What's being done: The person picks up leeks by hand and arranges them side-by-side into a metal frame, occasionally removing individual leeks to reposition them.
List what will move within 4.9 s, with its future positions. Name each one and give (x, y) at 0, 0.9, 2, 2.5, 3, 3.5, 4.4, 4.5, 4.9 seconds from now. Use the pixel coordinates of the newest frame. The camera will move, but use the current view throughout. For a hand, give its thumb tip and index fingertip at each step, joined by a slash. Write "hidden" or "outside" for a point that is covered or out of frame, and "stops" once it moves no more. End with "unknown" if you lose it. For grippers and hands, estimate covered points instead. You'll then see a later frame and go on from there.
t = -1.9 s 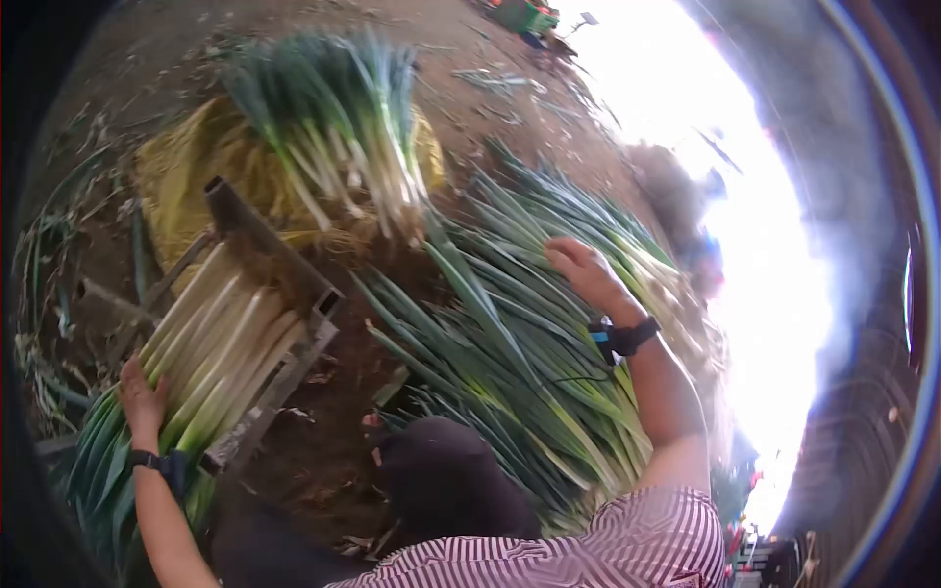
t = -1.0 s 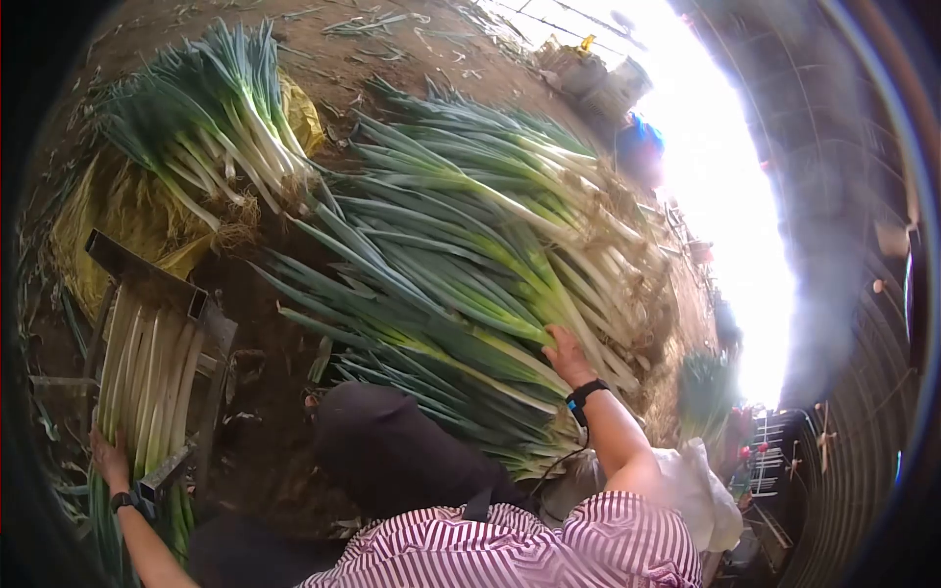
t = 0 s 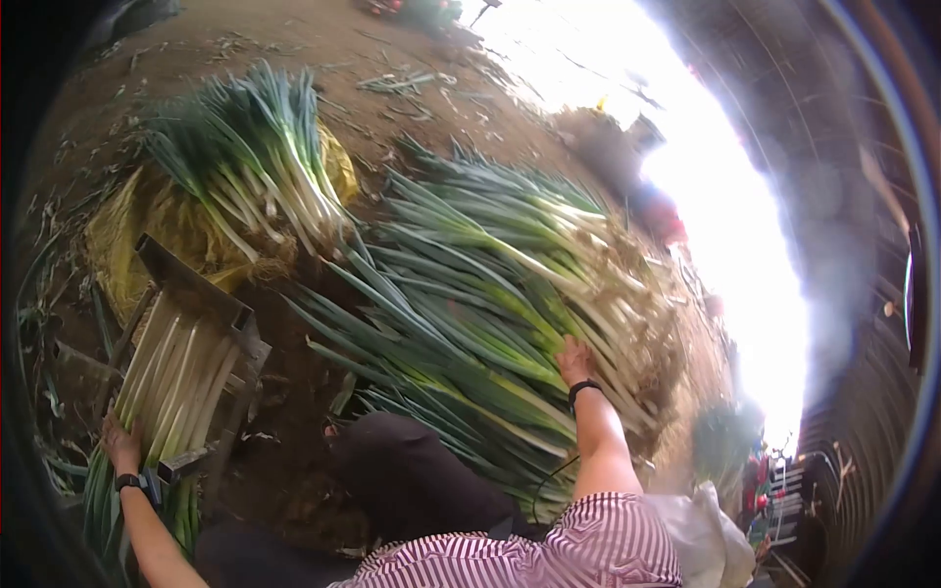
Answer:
long leek with white stalk: (556, 341) outside (92, 456) stops
left hand: (136, 423)/(109, 407) (140, 420)/(112, 413) (139, 420)/(118, 410) (136, 420)/(115, 416) (140, 420)/(117, 414) (140, 423)/(117, 414) (96, 430)/(86, 420) (104, 428)/(99, 421) (109, 420)/(101, 415)
right hand: (559, 353)/(567, 336) (695, 48)/(685, 19) (103, 432)/(89, 421) (109, 417)/(102, 406) (108, 417)/(95, 413) (104, 416)/(101, 413) (111, 422)/(104, 417) (110, 423)/(105, 419) (160, 345)/(153, 334)

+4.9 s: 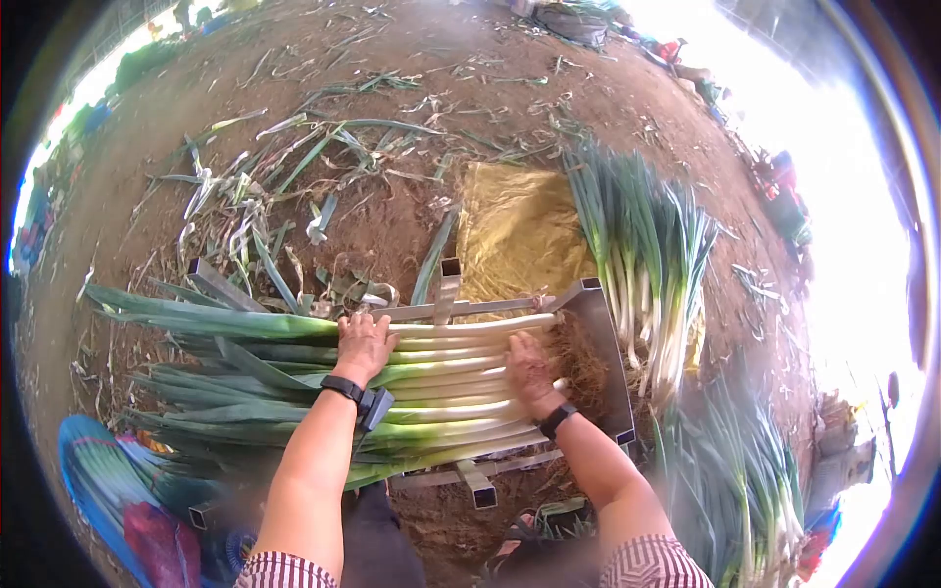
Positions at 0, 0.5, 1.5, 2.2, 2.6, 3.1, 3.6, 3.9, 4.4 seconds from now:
left hand: (391, 335)/(385, 320) (393, 335)/(384, 328) (393, 334)/(383, 327) (394, 336)/(384, 328) (395, 335)/(384, 328) (413, 347)/(402, 315) (410, 380)/(403, 358) (406, 433)/(403, 417) (415, 442)/(423, 429)
right hand: (509, 353)/(511, 338) (516, 350)/(526, 330) (518, 354)/(528, 330) (518, 349)/(533, 320) (516, 352)/(534, 322) (449, 379)/(456, 338) (487, 406)/(481, 375) (512, 432)/(498, 411) (511, 429)/(502, 416)

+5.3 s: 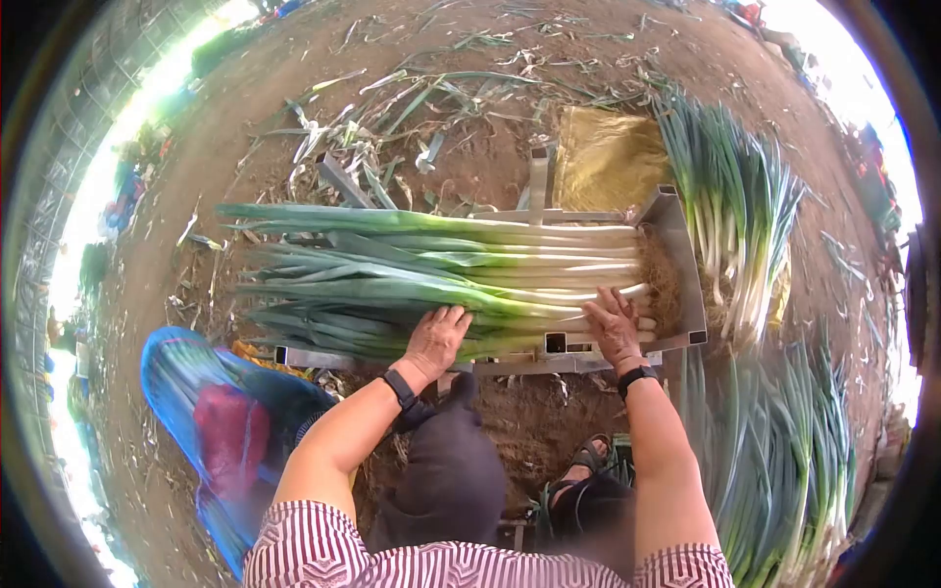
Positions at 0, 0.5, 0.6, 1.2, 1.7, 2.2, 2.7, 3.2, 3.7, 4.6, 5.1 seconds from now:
left hand: (456, 335)/(467, 316) (460, 325)/(468, 309) (460, 324)/(469, 310) (462, 336)/(471, 328) (462, 302)/(466, 295) (463, 303)/(464, 300) (461, 310)/(468, 305) (472, 316)/(474, 300) (482, 315)/(477, 298) (482, 315)/(478, 298) (475, 311)/(474, 294)
right hand: (590, 319)/(585, 308) (591, 318)/(584, 308) (591, 319)/(585, 307) (590, 317)/(583, 310) (590, 319)/(584, 310) (590, 319)/(583, 310) (564, 313)/(556, 296) (552, 316)/(545, 299) (593, 307)/(605, 299) (599, 303)/(605, 291) (790, 434)/(783, 431)

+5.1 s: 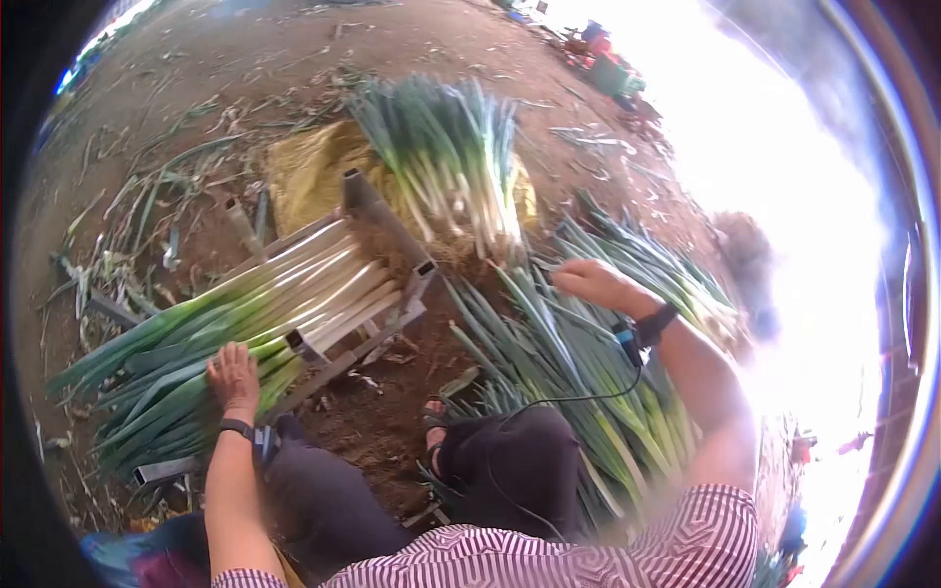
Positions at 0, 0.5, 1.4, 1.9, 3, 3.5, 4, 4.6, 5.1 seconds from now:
leeks with broad green leaves: hidden (643, 425) (735, 287) (212, 270) (247, 342) stops
long leek with white stalk: hidden (607, 397) hidden hidden hidden hidden hidden (597, 412) (577, 249)
left hand: (251, 360)/(242, 347) (244, 363)/(236, 344) (257, 367)/(240, 345) (255, 370)/(241, 350) (251, 371)/(241, 355) (262, 352)/(250, 329) (259, 351)/(248, 329) (253, 351)/(246, 325) (263, 352)/(251, 338)
right hand: (560, 281)/(555, 284) (645, 420)/(650, 408) (748, 360)/(749, 328) (239, 278)/(224, 251) (275, 337)/(258, 321) (323, 305)/(321, 288) (379, 323)/(370, 311) (616, 447)/(626, 436) (614, 343)/(615, 332)

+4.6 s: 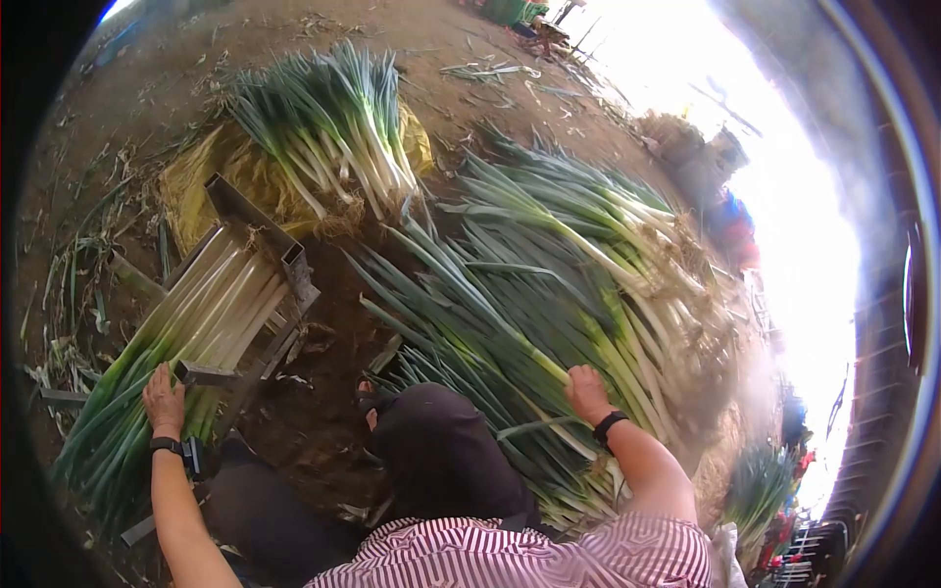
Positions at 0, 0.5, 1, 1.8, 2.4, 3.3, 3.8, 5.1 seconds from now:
long leek with white stalk: (532, 353) (418, 182) (103, 346) (165, 372) (160, 377) (161, 366) hidden hidden
left hand: (176, 387)/(163, 364) (181, 386)/(167, 376) (181, 383)/(161, 365) (180, 385)/(161, 372) (164, 369)/(157, 363) (166, 368)/(165, 370) (158, 362)/(152, 361) unknown
right hand: (564, 386)/(572, 372) (499, 281)/(498, 267) (131, 324)/(124, 311) (190, 322)/(195, 316) (198, 324)/(202, 315) (213, 308)/(205, 298) (568, 392)/(578, 382) (99, 226)/(88, 201)

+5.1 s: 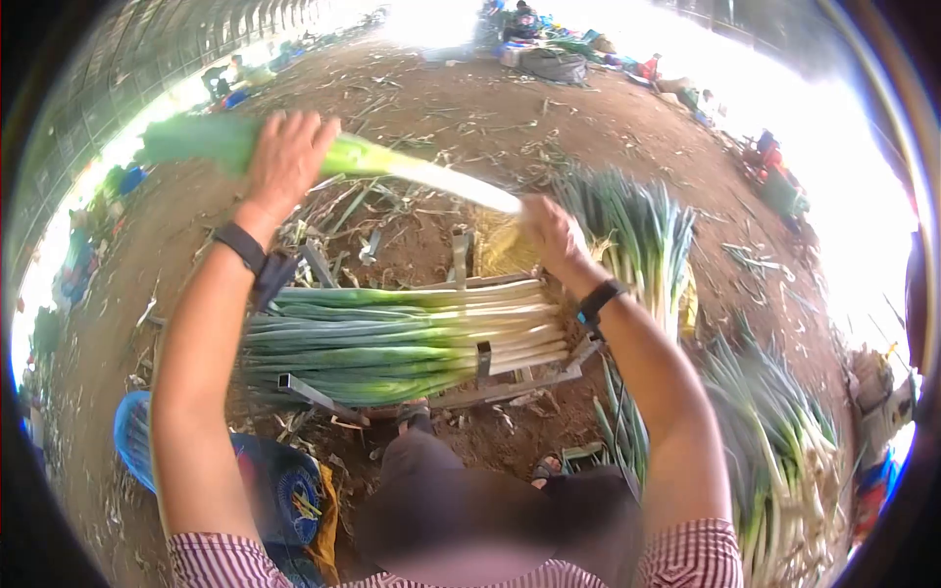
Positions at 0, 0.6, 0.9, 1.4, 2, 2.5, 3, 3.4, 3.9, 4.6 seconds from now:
thick leek with white stalk: (360, 156) (408, 305) (413, 306) (413, 305) (402, 306) (416, 317) (408, 303) (418, 316) stops
left hand: (316, 145)/(332, 120) (406, 318)/(404, 303) (414, 314)/(412, 308) (410, 317)/(409, 309) (383, 326)/(389, 315) (407, 329)/(405, 329) (395, 316)/(401, 304) (413, 325)/(422, 315) (418, 326)/(428, 321) (421, 335)/(427, 326)
right hand: (523, 223)/(526, 202) (522, 305)/(520, 304) (533, 305)/(533, 304) (488, 324)/(485, 318) (519, 306)/(516, 293) (583, 323)/(581, 316) (525, 316)/(526, 307) (541, 318)/(536, 309) (537, 311)/(538, 306) (532, 307)/(533, 307)

